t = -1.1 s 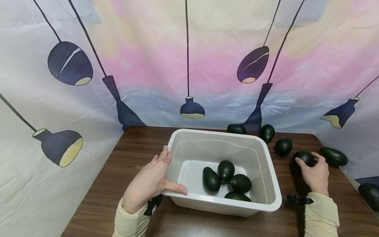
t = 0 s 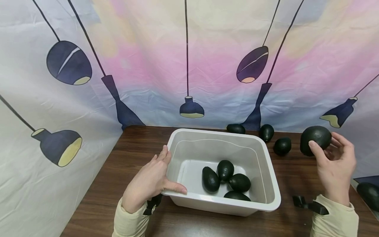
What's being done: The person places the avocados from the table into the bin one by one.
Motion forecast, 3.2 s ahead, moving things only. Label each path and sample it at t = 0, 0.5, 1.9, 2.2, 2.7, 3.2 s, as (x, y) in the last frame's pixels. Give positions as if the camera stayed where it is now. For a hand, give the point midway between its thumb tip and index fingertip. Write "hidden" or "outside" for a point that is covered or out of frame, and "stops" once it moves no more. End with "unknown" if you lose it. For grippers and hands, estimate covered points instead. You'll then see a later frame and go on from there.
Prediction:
dark green avocado: (315, 140) (311, 139) (277, 145) (273, 146) (265, 149) (236, 162)
right hand: (320, 139) (316, 138) (279, 145) (273, 146) (267, 147) (272, 145)

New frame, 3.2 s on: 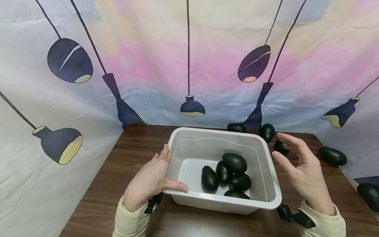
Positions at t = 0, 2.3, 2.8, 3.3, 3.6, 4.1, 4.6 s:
dark green avocado: (370, 196) hidden hidden (362, 177) (355, 165) (336, 150) (324, 144)

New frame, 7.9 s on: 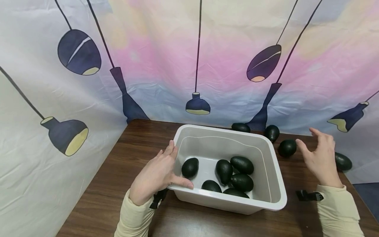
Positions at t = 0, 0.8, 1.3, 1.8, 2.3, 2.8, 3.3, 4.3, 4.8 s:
dark green avocado: (287, 148) (287, 147) (287, 148) (287, 148) (295, 141) (303, 126) (305, 121) (287, 127) (276, 131)
right hand: (303, 135) (286, 144) (285, 145) (285, 144) (293, 137) (302, 126) (305, 125) (285, 132) (274, 137)

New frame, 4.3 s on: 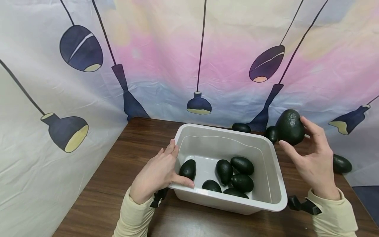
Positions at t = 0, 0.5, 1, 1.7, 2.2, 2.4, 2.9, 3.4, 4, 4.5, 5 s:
dark green avocado: (290, 128) (279, 132) (267, 139) (240, 166) stops
dark green avocado: (340, 164) (340, 164) (340, 164) (340, 164) (340, 164) (340, 164) (333, 160) (330, 161) (334, 155) (322, 138) (311, 127)
right hand: (287, 133) (276, 137) (264, 144) (275, 135) (309, 138) (326, 152) (336, 160) (334, 162) (338, 155) (329, 138) (319, 128)

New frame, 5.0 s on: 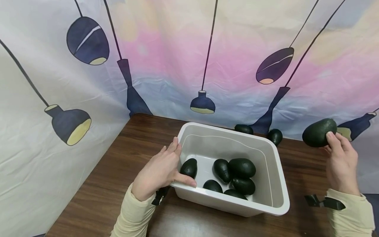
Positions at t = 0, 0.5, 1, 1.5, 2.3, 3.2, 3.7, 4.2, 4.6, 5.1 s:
dark green avocado: (319, 132) (316, 130) (306, 134) (297, 136) (280, 141) (253, 175) stops
right hand: (324, 133) (321, 130) (309, 135) (296, 137) (280, 146) (288, 139) (291, 126) (279, 132) (275, 135) (280, 134)

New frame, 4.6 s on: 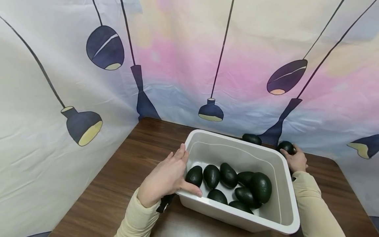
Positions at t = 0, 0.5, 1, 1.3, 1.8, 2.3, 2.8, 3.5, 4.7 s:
dark green avocado: (285, 149) (288, 148) (306, 137) (319, 134) (334, 135) (338, 140) (332, 143) (309, 152) (257, 202)
right hand: (285, 146) (291, 146) (311, 137) (325, 133) (341, 135) (343, 140) (339, 144) (316, 152) (291, 156)

